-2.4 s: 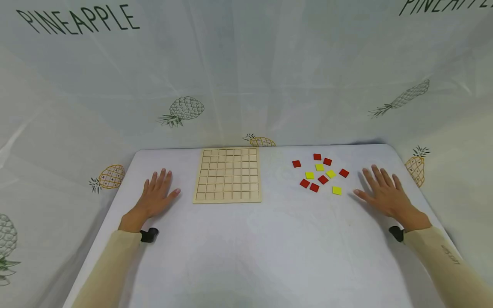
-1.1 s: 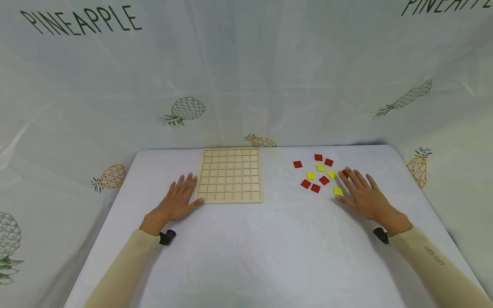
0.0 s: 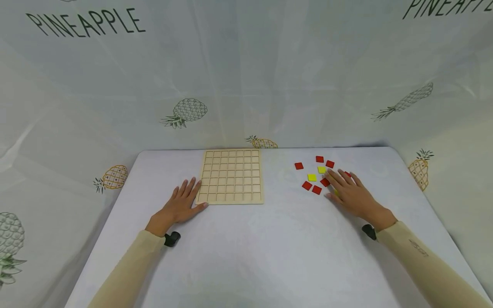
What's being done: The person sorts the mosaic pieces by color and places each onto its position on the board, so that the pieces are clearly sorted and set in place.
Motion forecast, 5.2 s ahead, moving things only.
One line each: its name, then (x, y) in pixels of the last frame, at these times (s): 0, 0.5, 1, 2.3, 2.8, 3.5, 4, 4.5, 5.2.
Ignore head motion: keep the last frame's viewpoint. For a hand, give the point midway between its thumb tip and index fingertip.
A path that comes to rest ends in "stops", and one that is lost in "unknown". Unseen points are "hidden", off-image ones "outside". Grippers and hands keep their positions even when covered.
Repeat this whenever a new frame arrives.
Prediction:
red square mosaic tile: (325, 182) (325, 182) (325, 182) (323, 185) (313, 180) (287, 175) (266, 175) (242, 177) (214, 176)
right hand: (331, 188) (330, 187) (329, 186) (329, 189) (318, 182) (290, 177) (268, 178) (244, 179) (214, 177)

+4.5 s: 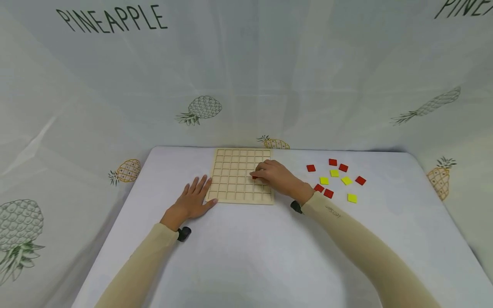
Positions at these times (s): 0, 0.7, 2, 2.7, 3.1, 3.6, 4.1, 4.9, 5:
red square mosaic tile: (254, 177) (226, 175) (215, 173) stops
right hand: (256, 179) (226, 176) (215, 173) (218, 175) (221, 175) (242, 178) (274, 179) (320, 192) (324, 193)

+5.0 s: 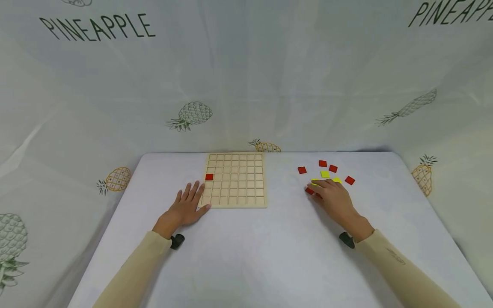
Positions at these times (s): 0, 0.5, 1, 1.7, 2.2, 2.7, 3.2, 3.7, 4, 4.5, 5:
red square mosaic tile: (319, 194) (319, 194) (319, 194) (318, 196) (318, 197) (318, 191) (304, 185) (278, 180) (261, 178) (236, 181) (224, 176)
right hand: (315, 194) (322, 197) (323, 200) (323, 201) (323, 201) (322, 194) (308, 187) (279, 181) (262, 179) (235, 182) (222, 178)

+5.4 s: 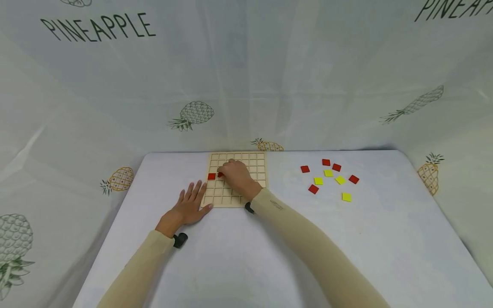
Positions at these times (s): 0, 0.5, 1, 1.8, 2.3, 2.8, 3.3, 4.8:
right hand: (219, 176) (218, 177) (219, 178) (236, 184) (274, 186) (307, 189) (314, 193) (315, 196)

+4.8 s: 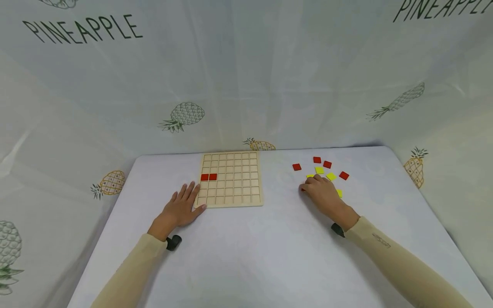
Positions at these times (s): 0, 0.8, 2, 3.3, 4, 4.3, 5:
red square mosaic tile: (303, 188) (294, 185) (254, 177) (219, 176) stops
right hand: (307, 193) (297, 188) (254, 180) (218, 178) (218, 178) (219, 178) (231, 176)

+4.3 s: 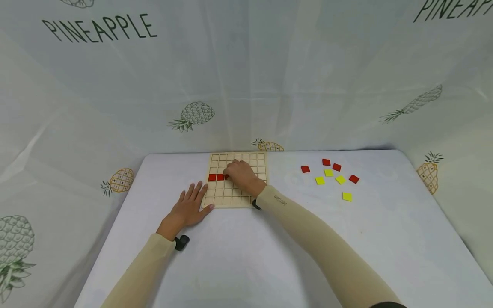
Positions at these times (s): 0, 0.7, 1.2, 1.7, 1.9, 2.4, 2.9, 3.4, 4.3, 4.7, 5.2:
red square mosaic tile: (305, 169) (305, 169) (305, 169) (305, 169) (305, 169) (306, 170) (305, 172) (301, 173) (262, 175) (247, 176) (237, 175)
right hand: (227, 179) (240, 177) (275, 177) (304, 178) (307, 177) (308, 172) (307, 174) (303, 174) (263, 177) (246, 177) (235, 177)

